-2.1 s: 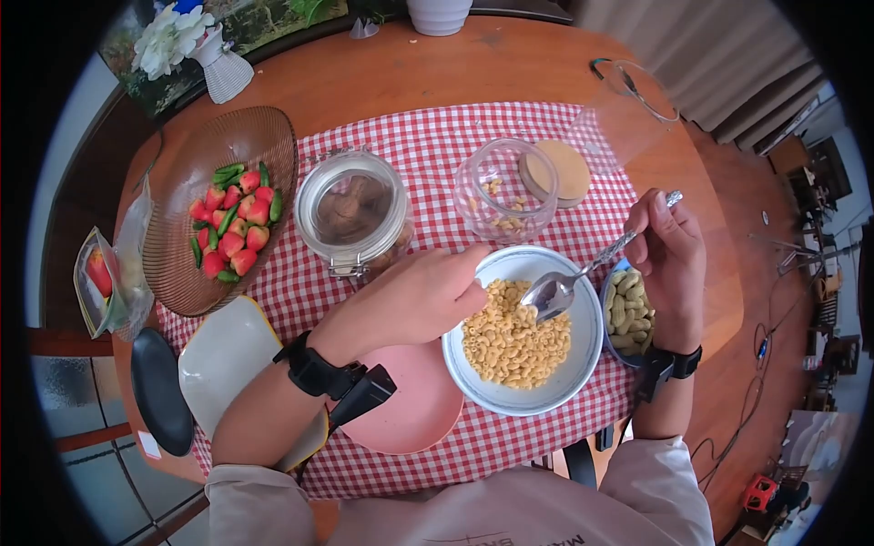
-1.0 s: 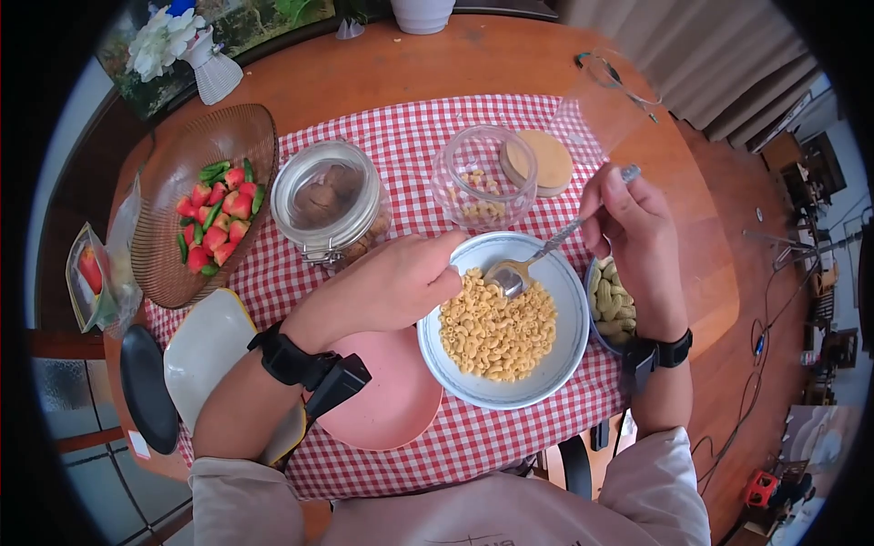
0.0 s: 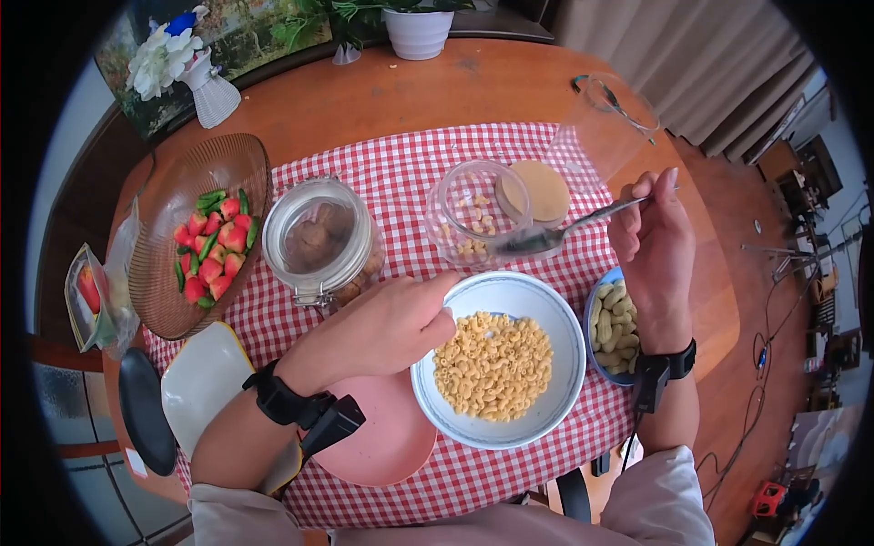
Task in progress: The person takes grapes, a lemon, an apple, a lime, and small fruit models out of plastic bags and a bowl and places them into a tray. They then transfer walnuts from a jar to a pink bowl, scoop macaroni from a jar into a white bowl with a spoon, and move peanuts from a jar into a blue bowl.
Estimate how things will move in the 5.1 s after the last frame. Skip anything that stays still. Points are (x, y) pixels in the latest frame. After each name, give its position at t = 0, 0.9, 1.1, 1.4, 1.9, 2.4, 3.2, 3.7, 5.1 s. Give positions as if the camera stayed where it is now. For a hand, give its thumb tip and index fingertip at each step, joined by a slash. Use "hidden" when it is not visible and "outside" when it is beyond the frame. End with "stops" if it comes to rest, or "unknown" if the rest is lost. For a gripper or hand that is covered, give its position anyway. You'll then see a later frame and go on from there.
metal spoon: (574, 225) (563, 281) (566, 260) (571, 234) (546, 280) (560, 271) (568, 226) (575, 272) (561, 291)
white bowl with blue rim: (497, 360) (498, 361) (497, 361) (497, 362) (497, 361) (497, 362) (498, 361) (497, 363) (511, 375)
left hand: (445, 316)/(448, 297) (438, 317)/(455, 289) (437, 318)/(455, 289) (438, 318)/(454, 290) (440, 316)/(454, 291) (442, 315)/(455, 290) (441, 316)/(456, 288) (449, 316)/(451, 296) (467, 271)/(460, 263)
right hand: (673, 172)/(637, 193) (634, 185)/(607, 226) (648, 180)/(620, 215) (672, 178)/(637, 201) (615, 199)/(585, 248) (637, 183)/(605, 227) (665, 177)/(632, 197) (671, 196)/(624, 241) (617, 202)/(586, 259)

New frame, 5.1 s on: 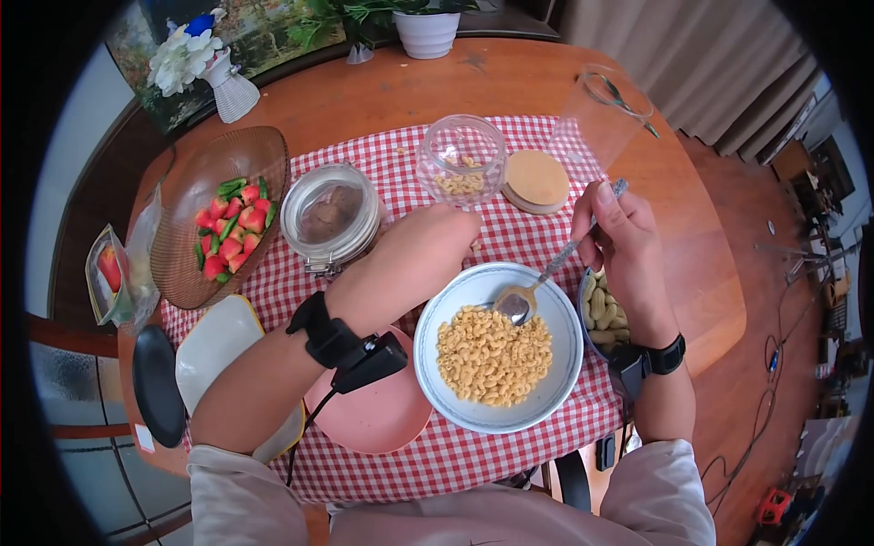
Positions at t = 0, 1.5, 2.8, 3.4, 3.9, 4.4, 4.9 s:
metal spoon: (553, 265) (554, 257) (556, 264) (571, 262) (574, 261) (571, 266) (564, 264)
round clear jar of macaroni: (462, 161) (462, 161) (462, 161) (462, 161) (462, 161) (462, 161) (460, 199)
left hand: (469, 251)/(463, 244) (402, 157)/(390, 156) (428, 225)/(425, 225) (450, 253)/(462, 250) (450, 280)/(444, 270) (456, 148)/(463, 105) (463, 216)/(474, 150)
right hand: (603, 179)/(577, 235) (600, 185)/(577, 239) (600, 182)/(574, 237) (611, 169)/(595, 226) (606, 172)/(592, 228) (606, 173)/(589, 230) (581, 181)/(575, 230)

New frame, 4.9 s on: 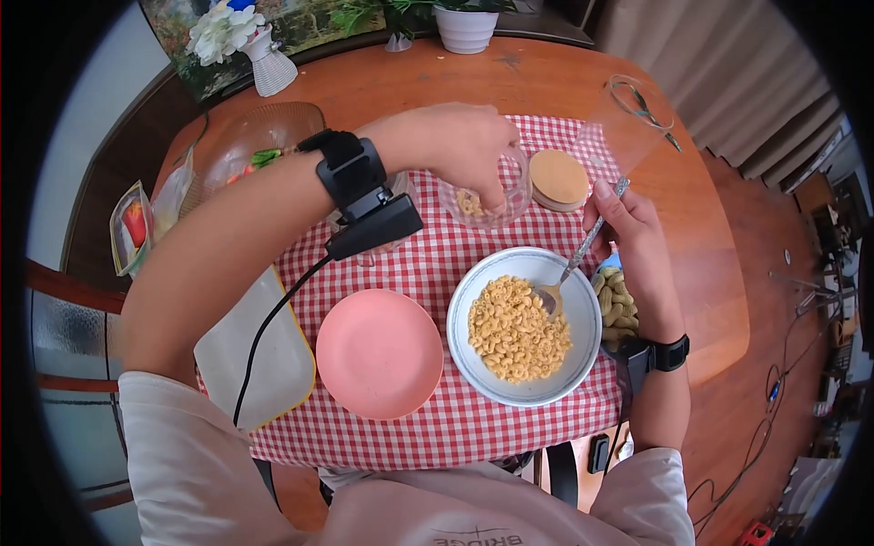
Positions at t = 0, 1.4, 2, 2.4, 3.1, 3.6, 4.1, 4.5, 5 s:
metal spoon: (576, 257) (557, 214) (584, 255) (596, 245) (583, 228) (579, 200) (563, 239) (571, 195) (580, 225)
white bowl with blue rim: (523, 328) (490, 287) (507, 306) (508, 301) (508, 301) (506, 298) (504, 292) (503, 292) (503, 284)
left hand: (486, 203)/(502, 144) (467, 230)/(507, 244) (469, 254)/(508, 278) (452, 262)/(482, 286) (451, 276)/(484, 274) (457, 272)/(493, 268) (454, 265)/(496, 265) (452, 264)/(494, 259) (451, 253)/(492, 250)
right hand: (598, 181)/(589, 227) (542, 205)/(515, 191) (653, 167)/(624, 215) (684, 167)/(656, 205) (687, 170)/(654, 193) (712, 181)/(662, 193) (670, 168)/(629, 203) (682, 166)/(639, 184) (708, 178)/(659, 202)

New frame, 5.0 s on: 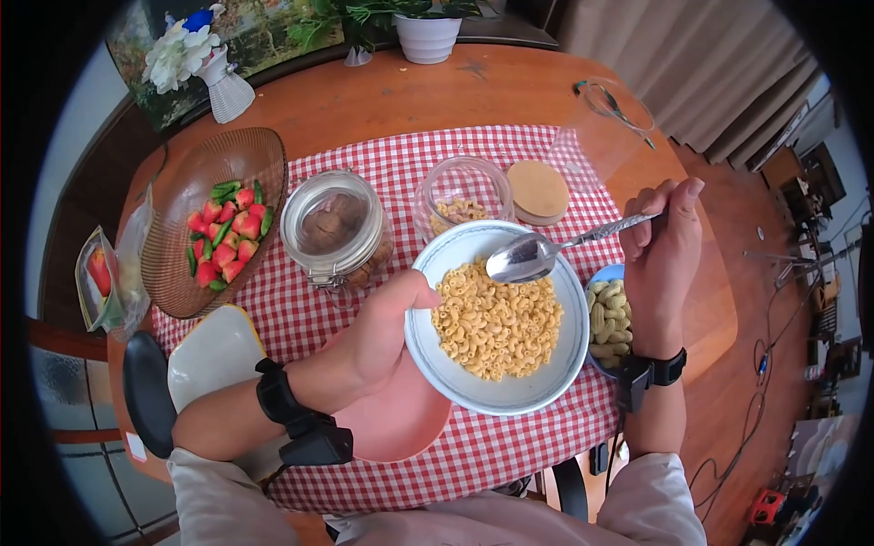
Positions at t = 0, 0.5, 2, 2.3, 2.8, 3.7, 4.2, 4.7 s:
metal spoon: (571, 243) (567, 251) (565, 258) (566, 258) (564, 262) (567, 258) (563, 264) (553, 270)
white bowl with blue rim: (497, 318) (486, 330) (507, 338) (501, 342) (501, 341) (513, 332) (518, 333) (507, 337)
left hand: (436, 289)/(477, 276) (450, 285)/(472, 297) (485, 290)/(479, 286) (443, 378)/(477, 287) (405, 318)/(449, 260) (448, 292)/(452, 294) (467, 318)/(485, 284) (457, 309)/(478, 289)
right hand: (702, 183)/(653, 212) (699, 187)/(649, 218) (670, 172)/(632, 213) (665, 173)/(633, 213) (668, 172)/(630, 215) (687, 179)/(644, 219) (681, 180)/(639, 223) (655, 173)/(622, 218)

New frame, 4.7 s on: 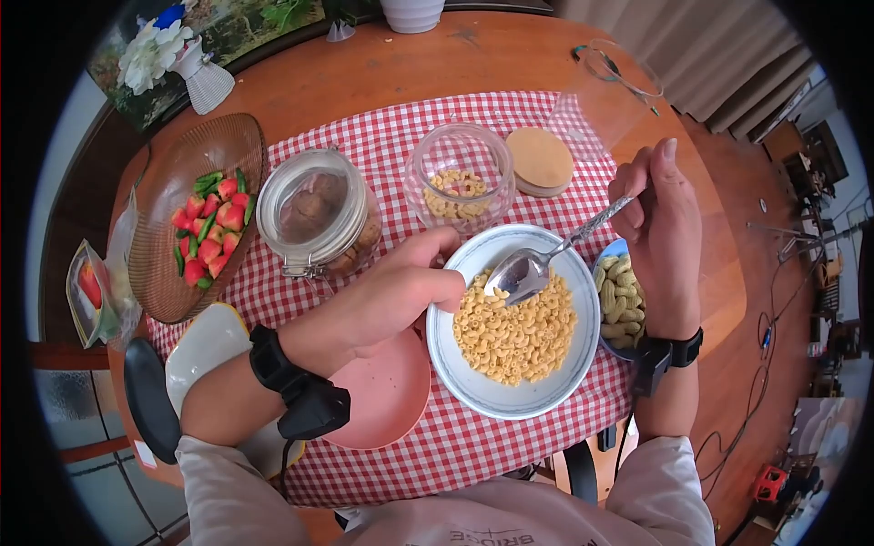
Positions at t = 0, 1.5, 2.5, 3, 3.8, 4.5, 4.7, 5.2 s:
metal spoon: (560, 247) (563, 239) (557, 258) (552, 220) (548, 257) (545, 173) (569, 190) (504, 262)
white bowl with blue rim: (512, 322) (509, 322) (509, 323) (508, 323) (507, 320) (507, 322) (508, 323) (466, 355)
left hand: (456, 294)/(478, 270) (442, 302)/(483, 252) (441, 304)/(487, 248) (440, 304)/(484, 250) (440, 303)/(488, 255) (439, 305)/(487, 255) (440, 304)/(487, 256) (373, 327)/(430, 278)
right hand: (671, 142)/(635, 191) (672, 143)/(640, 183) (697, 166)/(647, 205) (661, 144)/(629, 175) (679, 161)/(631, 202) (690, 149)/(633, 161) (717, 159)/(663, 169) (640, 134)/(566, 171)

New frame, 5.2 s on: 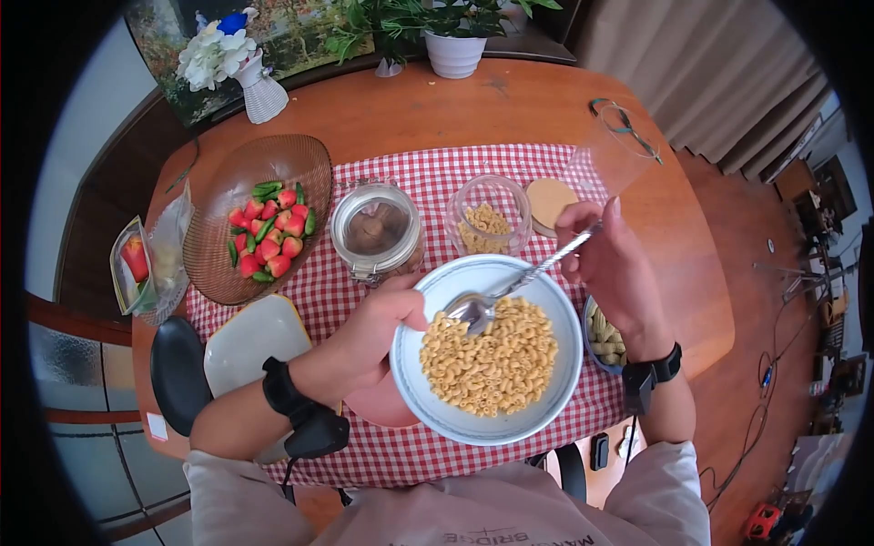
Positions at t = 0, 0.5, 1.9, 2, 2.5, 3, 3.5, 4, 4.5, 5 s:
metal spoon: (519, 283) (467, 283) (490, 313) (494, 303) (555, 259) (511, 305) (526, 299) (560, 272) (494, 315) (476, 338)
white bowl with blue rim: (486, 349) (435, 366) (446, 373) (445, 375) (444, 375) (442, 372) (442, 373) (442, 372) (435, 385) (440, 393)
round clear jar of macaroni: (488, 217) (493, 234) (494, 267) stops
left hand: (423, 321)/(463, 292) (366, 346)/(406, 312) (401, 330)/(438, 323) (402, 329)/(441, 319) (401, 333)/(447, 316) (396, 328)/(441, 312) (398, 328)/(443, 314) (398, 330)/(443, 311) (393, 344)/(440, 326) (406, 353)/(450, 336)
right hand: (623, 195)/(568, 221) (524, 267)/(523, 253) (538, 262)/(516, 297) (546, 249)/(521, 285) (630, 202)/(602, 230) (579, 261)/(543, 302) (599, 215)/(569, 262) (643, 207)/(610, 238) (600, 249)/(533, 273) (522, 306)/(497, 315)

